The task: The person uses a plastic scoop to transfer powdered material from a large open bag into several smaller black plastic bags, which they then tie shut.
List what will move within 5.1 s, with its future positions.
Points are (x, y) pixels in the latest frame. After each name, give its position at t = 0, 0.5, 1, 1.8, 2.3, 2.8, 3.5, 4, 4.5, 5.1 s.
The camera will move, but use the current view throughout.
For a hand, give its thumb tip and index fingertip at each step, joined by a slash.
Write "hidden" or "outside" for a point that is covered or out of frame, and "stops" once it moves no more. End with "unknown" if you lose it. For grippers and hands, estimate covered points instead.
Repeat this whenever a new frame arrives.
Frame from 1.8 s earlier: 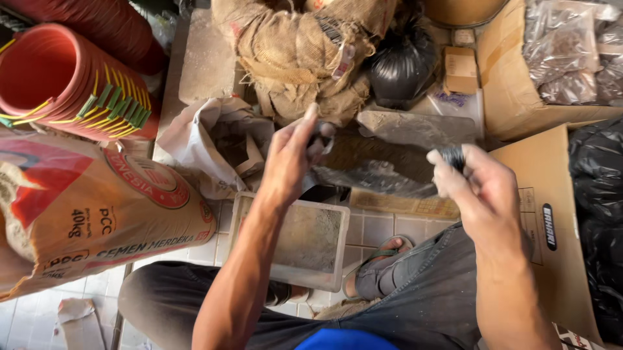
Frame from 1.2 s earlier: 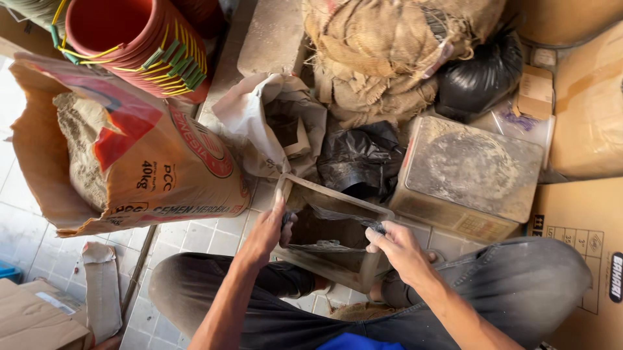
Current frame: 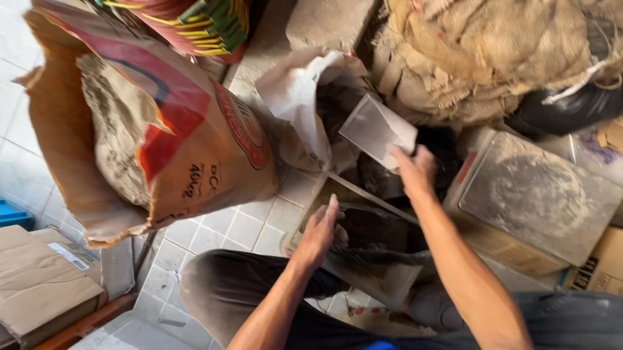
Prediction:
black plastic bag: (375, 238) (366, 235) (366, 235) (358, 244) (377, 243) (378, 247) (373, 244) (367, 241) (375, 248) (380, 242)
white plastic scoop: (380, 133) (393, 228) (389, 230) (399, 215) (207, 70) (65, 65) (260, 68) (385, 225) (361, 226) (401, 191)
left hand: (338, 202)/(347, 224) (325, 203)/(340, 223) (332, 205)/(342, 225) (322, 200)/(333, 218) (338, 203)/(342, 224) (341, 203)/(342, 222) (341, 208)/(339, 228) (337, 204)/(345, 225) (334, 203)/(342, 222) (333, 195)/(344, 215)
right hand: (392, 148)/(406, 155) (389, 250)/(415, 248) (394, 240)/(412, 250) (430, 228)/(422, 223) (219, 94)/(263, 84) (82, 121)/(73, 29) (274, 122)/(291, 73) (387, 247)/(411, 247) (370, 232)/(373, 230) (435, 212)/(425, 201)

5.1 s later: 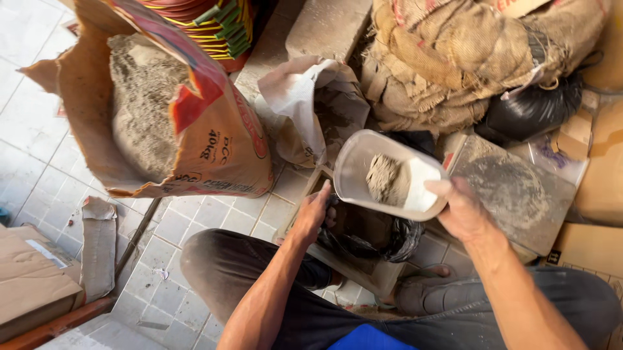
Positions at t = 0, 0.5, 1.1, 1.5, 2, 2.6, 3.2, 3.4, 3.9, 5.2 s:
black plastic bag: (372, 230) (370, 231) (366, 232) (371, 230) (373, 226) (544, 230) (590, 204) (575, 200) (586, 199) (563, 186)
white plastic scoop: (391, 177) (175, 17) (132, 23) (372, 119) (384, 168) (384, 168) (384, 168) (384, 168) (384, 168) (445, 211)
left hand: (330, 186)/(339, 207) (344, 193)/(342, 205) (338, 196)/(338, 209) (344, 201)/(339, 205) (353, 213)/(345, 226) (582, 186)/(542, 218) (580, 176)/(562, 179) (575, 186)/(540, 185) (603, 181)/(550, 172) (522, 168)/(510, 170)
right hand: (422, 186)/(413, 181) (164, 1)/(207, 2) (153, 92)/(163, 24) (383, 131)/(398, 135) (403, 245)/(421, 227) (608, 240)/(591, 247) outside outside (622, 206)/outside (471, 235)/(481, 227)

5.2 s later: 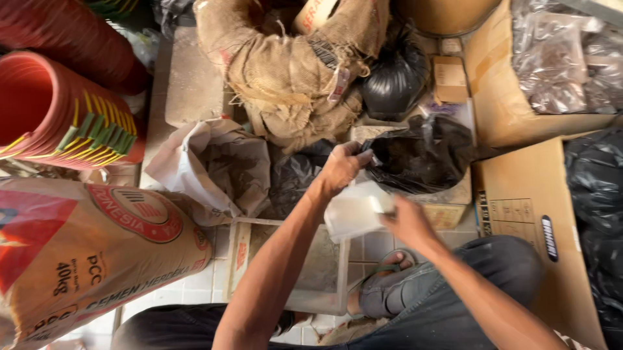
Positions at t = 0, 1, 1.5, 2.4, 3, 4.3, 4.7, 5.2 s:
black plastic bag: (417, 156) (425, 165) (431, 159) (425, 167) (431, 155) (432, 165) stops
white plastic scoop: (357, 211) (455, 162) (432, 160) (451, 159) (423, 171) (442, 163) (445, 164) (447, 165)
left hand: (378, 155)/(374, 159) (392, 151)/(395, 155) (410, 170)/(408, 179) (415, 168)/(406, 172) (421, 170)/(416, 175) (418, 164)/(407, 166) (419, 164)/(409, 167) (419, 163)/(412, 167)
right hand: (381, 225)/(388, 213) (480, 171)/(496, 177) (439, 162)/(453, 167) (480, 163)/(489, 170) (428, 162)/(435, 168) (463, 164)/(472, 171) (467, 169)/(475, 174) (468, 167)/(476, 172)

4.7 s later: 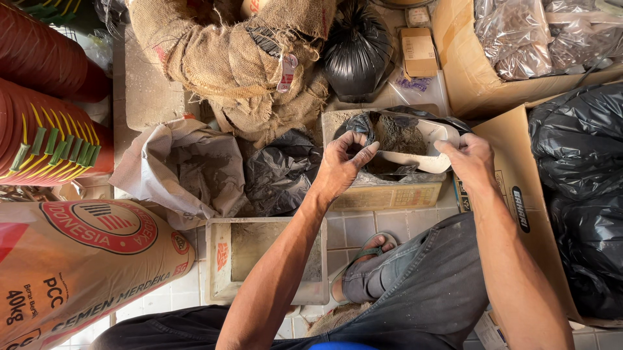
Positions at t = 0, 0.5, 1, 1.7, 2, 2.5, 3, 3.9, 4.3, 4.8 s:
black plastic bag: (387, 151) (390, 154) (392, 153) (387, 157) (370, 153) (407, 145) (379, 141) (298, 196) (385, 160) (385, 160)
white plastic scoop: (416, 144) (417, 147) (416, 150) (419, 152) (406, 158) (28, 286) outside outside (54, 192) (276, 265)
left hand: (379, 151)/(370, 154) (379, 150)/(374, 154) (380, 150)/(377, 154) (374, 147)/(371, 153) (346, 152)/(345, 161) (350, 198)/(346, 185) (264, 216)/(271, 213) (233, 218)/(235, 215) (224, 212)/(227, 209) (320, 202)/(303, 194)
right hand: (436, 148)/(445, 152) (437, 146)/(446, 151) (438, 156)/(452, 162) (446, 153)/(455, 155) (448, 162)/(456, 172) (178, 200)/(200, 208) outside outside (158, 155)/(177, 155) (291, 255)/(304, 250)

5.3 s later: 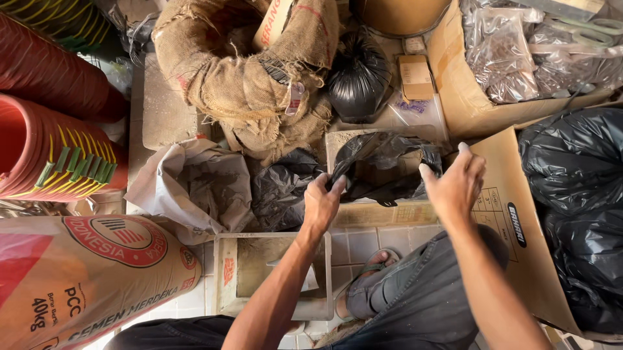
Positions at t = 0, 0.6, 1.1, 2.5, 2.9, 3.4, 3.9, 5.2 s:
black plastic bag: (385, 167) (397, 160) (399, 176) (362, 179) (369, 175) stops
left hand: (345, 185)/(339, 193) (361, 156)/(355, 160) (445, 104)/(438, 124) (387, 148)/(374, 146) (347, 131)/(355, 132) (334, 133)/(333, 146) (383, 156)/(390, 156) (342, 165)/(331, 179)
right hand: (425, 172)/(463, 153) (444, 158)/(449, 155) (403, 153)/(411, 155) (370, 168)/(374, 158) (387, 195)/(393, 195) (409, 214)/(408, 217) (384, 169)/(387, 155) (398, 158)/(399, 154)

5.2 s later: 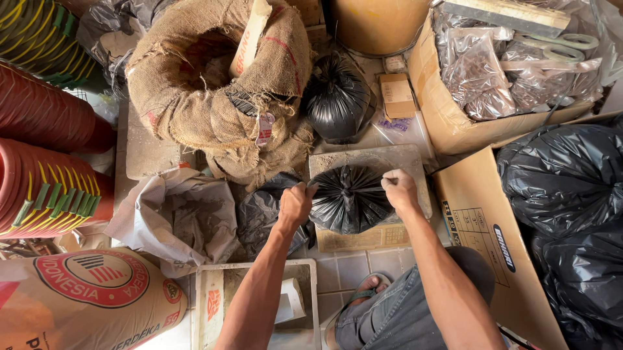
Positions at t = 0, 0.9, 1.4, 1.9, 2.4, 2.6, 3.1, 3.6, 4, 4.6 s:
black plastic bag: (349, 198) (365, 206) outside outside hidden hidden hidden hidden hidden hidden
left hand: (323, 188)/(314, 202) (368, 222)/(361, 186) outside/(589, 132) outside (444, 227)/(449, 218) (305, 236)/(306, 232) (217, 262)/(224, 279) (174, 244)/(176, 243) (150, 257)/(160, 258) (138, 275)/(156, 271)
right hand: (380, 178)/(382, 173) (360, 202)/(369, 208) outside outside unknown

